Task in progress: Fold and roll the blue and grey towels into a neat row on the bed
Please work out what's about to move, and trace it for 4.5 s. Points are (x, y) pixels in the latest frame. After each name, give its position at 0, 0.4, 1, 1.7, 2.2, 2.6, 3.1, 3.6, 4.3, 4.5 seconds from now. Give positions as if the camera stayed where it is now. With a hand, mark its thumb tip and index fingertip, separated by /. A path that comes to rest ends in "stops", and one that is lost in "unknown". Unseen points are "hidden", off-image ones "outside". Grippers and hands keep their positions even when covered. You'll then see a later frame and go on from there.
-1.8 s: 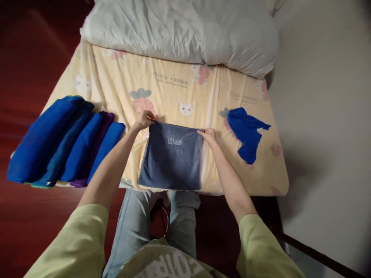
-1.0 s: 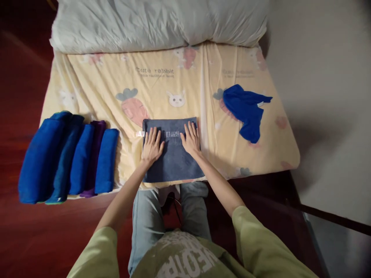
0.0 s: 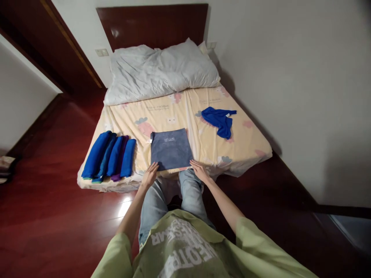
left hand: (155, 173)/(160, 166) (153, 171)/(159, 165) (151, 172)/(157, 170) (152, 164)/(152, 165) (152, 163)/(153, 165) (152, 163)/(153, 165) (153, 163)/(153, 164) (152, 165)/(153, 165) (157, 170)/(157, 162) (157, 168)/(157, 162)
right hand: (194, 167)/(188, 163) (194, 165)/(187, 159) (196, 167)/(189, 165) (192, 159)/(192, 159) (192, 156)/(192, 158) (191, 156)/(192, 158) (191, 157)/(194, 158) (192, 159)/(189, 159) (192, 164)/(188, 157) (192, 163)/(187, 157)

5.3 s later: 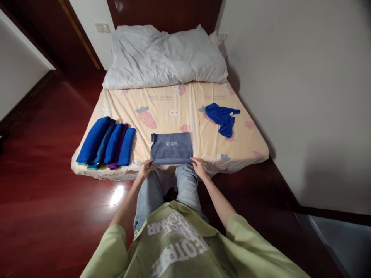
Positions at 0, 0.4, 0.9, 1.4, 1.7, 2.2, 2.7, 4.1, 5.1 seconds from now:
left hand: (151, 164)/(154, 161) (152, 156)/(151, 155) (150, 153)/(151, 154) (151, 154)/(151, 155) (152, 155)/(152, 154) (152, 157)/(156, 156) (153, 160)/(157, 153) (151, 156)/(151, 157) (153, 154)/(156, 150)
right hand: (194, 163)/(189, 159) (192, 153)/(192, 154) (191, 149)/(191, 153) (190, 150)/(191, 152) (190, 150)/(192, 150) (190, 155)/(186, 151) (193, 157)/(187, 150) (191, 152)/(192, 156) (190, 153)/(186, 153)

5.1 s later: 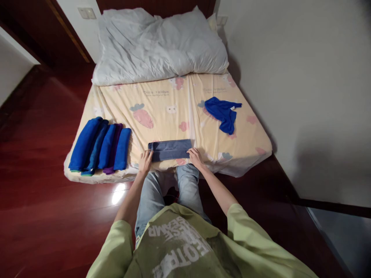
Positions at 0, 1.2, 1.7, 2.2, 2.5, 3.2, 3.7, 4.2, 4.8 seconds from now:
grey towel with white lettering: (170, 150) (170, 149) (170, 147) (170, 148) (170, 147) (168, 146) (170, 145) (162, 144) (114, 149)
left hand: (151, 156)/(154, 151) (151, 160)/(156, 150) (149, 154)/(152, 150) (148, 156)/(151, 151) (150, 153)/(150, 154) (150, 147)/(147, 150) (152, 151)/(155, 146) (142, 156)/(146, 152) (110, 172)/(114, 163)
right hand: (190, 153)/(185, 154) (192, 154)/(185, 148) (190, 151)/(187, 146) (191, 151)/(187, 146) (189, 149)/(188, 145) (186, 144)/(188, 144) (185, 149)/(181, 145) (182, 137)/(176, 137) (117, 128)/(113, 131)

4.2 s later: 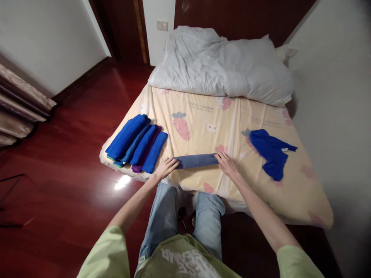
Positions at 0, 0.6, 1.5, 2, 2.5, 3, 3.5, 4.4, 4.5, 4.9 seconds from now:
grey towel with white lettering: (197, 161) (149, 147) stops
long blue towel: (271, 151) (271, 151) (271, 151) (274, 147) (275, 148) (278, 169) (223, 187) (215, 191) stops
left hand: (174, 165)/(179, 163) (140, 169)/(146, 162) (163, 205)/(169, 202) unknown
right hand: (221, 160)/(214, 158) (158, 128)/(154, 129) (250, 169)/(250, 164) (281, 173)/(284, 166) (290, 175)/(286, 167) (274, 193)/(264, 181) (198, 233)/(190, 230) (203, 236)/(202, 227) (189, 239)/(191, 226) (198, 233)/(191, 228)

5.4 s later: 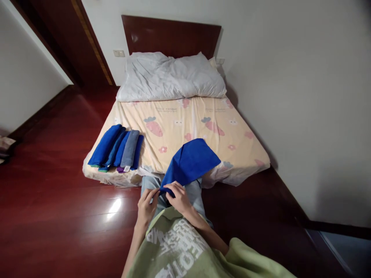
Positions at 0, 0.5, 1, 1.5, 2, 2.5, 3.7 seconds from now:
long blue towel: (188, 164) (191, 166) (192, 167) (170, 191) (155, 194) (145, 206) (177, 165)
left hand: (157, 193)/(159, 189) (149, 195)/(148, 188) (158, 202)/(163, 202) (125, 208)/(127, 206) (111, 217)/(104, 220) (84, 230)/(82, 233) (101, 158)/(98, 156)
right hand: (169, 190)/(163, 187) (176, 190)/(168, 185) (172, 195)/(164, 195) (189, 177)/(183, 177) (185, 174)/(180, 173) (191, 171)/(186, 170) (250, 153)/(249, 153)

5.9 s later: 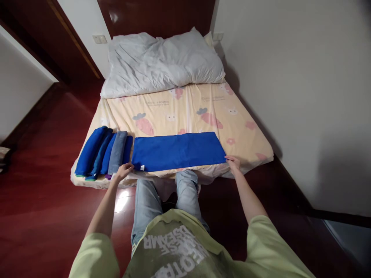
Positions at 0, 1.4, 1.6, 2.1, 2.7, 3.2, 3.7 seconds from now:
left hand: (133, 167)/(134, 169) (138, 146)/(141, 145) (139, 142)/(142, 139) (140, 139)/(141, 140) (149, 136)/(149, 132) (164, 139)/(161, 133) (151, 143)/(147, 137)

